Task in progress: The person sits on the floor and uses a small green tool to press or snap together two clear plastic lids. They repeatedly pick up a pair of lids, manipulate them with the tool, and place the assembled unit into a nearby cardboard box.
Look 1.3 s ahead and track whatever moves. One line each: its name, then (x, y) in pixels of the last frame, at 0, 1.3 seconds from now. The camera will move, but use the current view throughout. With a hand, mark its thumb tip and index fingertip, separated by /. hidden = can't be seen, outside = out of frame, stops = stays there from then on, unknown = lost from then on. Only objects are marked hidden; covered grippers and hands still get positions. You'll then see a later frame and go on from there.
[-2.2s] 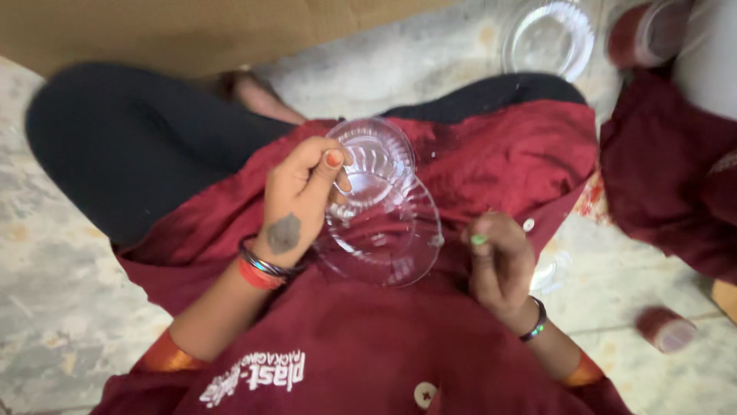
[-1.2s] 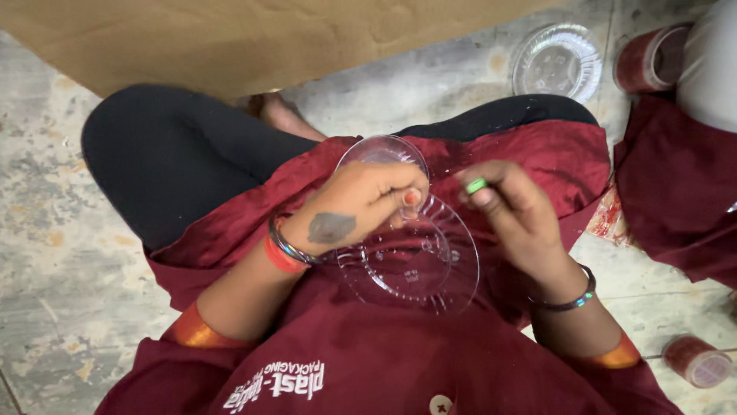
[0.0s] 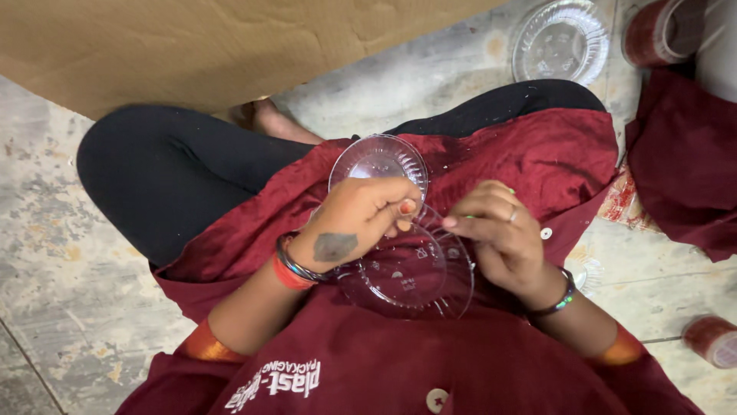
small green cutter tool: (472, 217) (483, 201)
clear fluted plastic plate: (405, 261) (387, 189)
left hand: (402, 204)/(405, 215) (332, 141)/(340, 130)
right hand: (477, 232)/(458, 226) (458, 208)/(466, 183)

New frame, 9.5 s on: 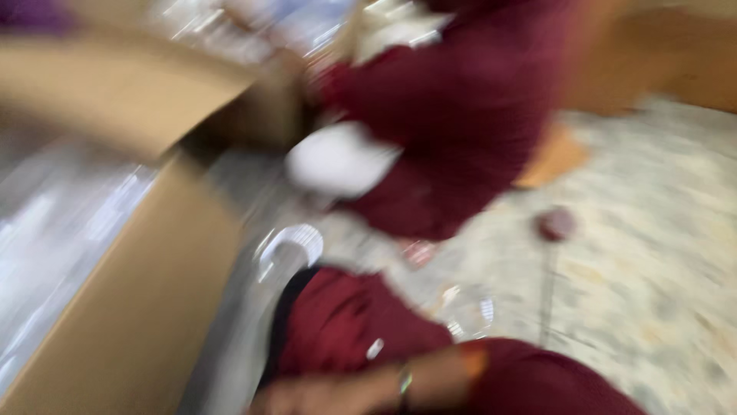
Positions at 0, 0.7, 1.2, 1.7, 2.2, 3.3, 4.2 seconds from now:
small green cutter tool: hidden (272, 386) (318, 383) (327, 392) (327, 402) (323, 403) (334, 401)
left hand: (238, 377)/(243, 376) outside outside outside outside outside outside
right hand: (267, 412)/outside outside (330, 407)/outside (338, 402)/(316, 364) outside (324, 390)/(297, 406) (345, 409)/(318, 388)

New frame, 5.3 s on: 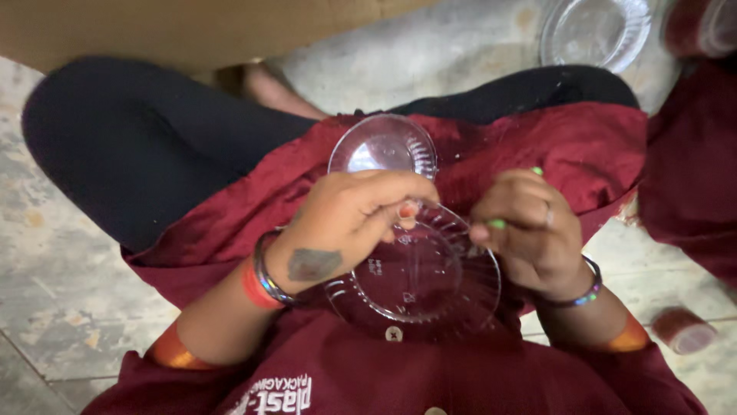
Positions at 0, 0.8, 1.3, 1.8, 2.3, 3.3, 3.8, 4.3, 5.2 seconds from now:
small green cutter tool: (509, 207) (523, 248) (522, 252) (506, 253) (492, 254) (442, 217) (523, 262) (503, 280) (484, 228)
clear fluted plastic plate: (412, 272) (401, 275) (401, 282) (402, 286) (394, 282) (391, 281) (387, 289) (375, 286) (395, 277)
left hand: (404, 204)/(432, 193) (385, 200)/(420, 191) (391, 209)/(421, 202) (386, 213)/(415, 201) (383, 208)/(402, 203) (394, 217)/(401, 214) (381, 218)/(397, 222) (377, 213)/(381, 226) (403, 209)/(406, 216)
right hand: (467, 235)/(479, 231) (478, 264)/(501, 275) (477, 264)/(507, 283) (491, 240)/(484, 238) (476, 258)/(477, 264) (449, 215)/(432, 207) (502, 290)/(489, 300) (444, 308)/(468, 325) (482, 236)/(479, 241)

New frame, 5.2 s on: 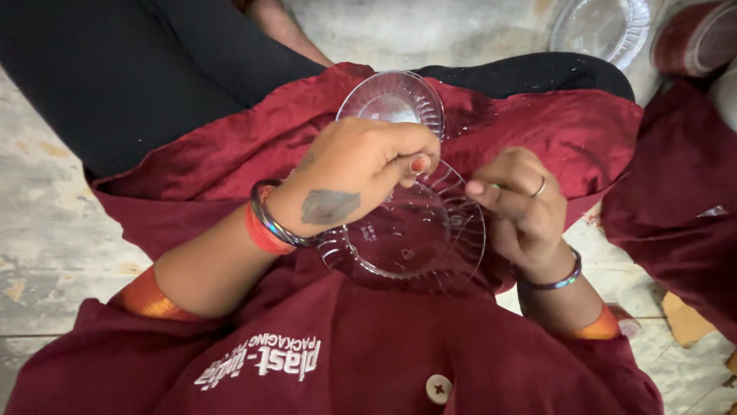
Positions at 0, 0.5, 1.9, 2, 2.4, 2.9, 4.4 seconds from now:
small green cutter tool: (495, 187) hidden (643, 141) (659, 134) (670, 174) (712, 114) (570, 75)
clear fluted plastic plate: (401, 228) (390, 228) (590, 69) (553, 107) (615, 87) (677, 1) (647, 4)
left hand: (420, 157)/(423, 165) (392, 158)/(404, 164) (478, 141)/(471, 35) (494, 95)/outside (597, 27)/outside outside (428, 87)/(451, 65)
right hand: (490, 197)/(490, 198) (481, 215)/(478, 212) (666, 84)/(714, 38) (644, 92)/(662, 46) (684, 117)/outside (728, 71)/outside (575, 84)/(572, 46)

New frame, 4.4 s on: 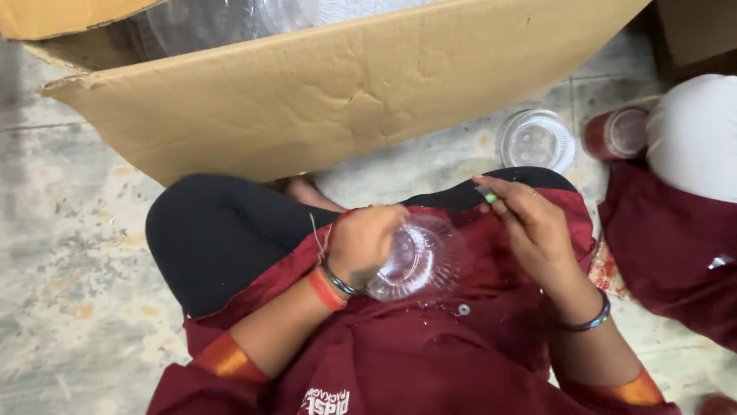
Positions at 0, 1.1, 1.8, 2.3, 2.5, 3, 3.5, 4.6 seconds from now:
small green cutter tool: (489, 197) (500, 243) (485, 220) (478, 221) (504, 244) (504, 242) hidden (516, 315)
clear fluted plastic plate: (412, 261) (425, 323) (427, 317) (427, 318) (429, 322) (433, 320) (438, 325) (409, 341)
left hand: (396, 224)/(407, 207) (427, 263)/(433, 267) (428, 260)/(433, 264) (435, 265)/(441, 265) (438, 271)/(443, 272) (444, 266)/(445, 268) (449, 272)/(454, 271) (396, 274)/(403, 283)
right hand: (496, 202)/(482, 181) (477, 274)/(463, 267) (467, 255)/(455, 248) (465, 255)/(454, 247) (487, 282)/(478, 276) (502, 269)/(485, 268) (500, 263)/(479, 258) (479, 335)/(486, 335)

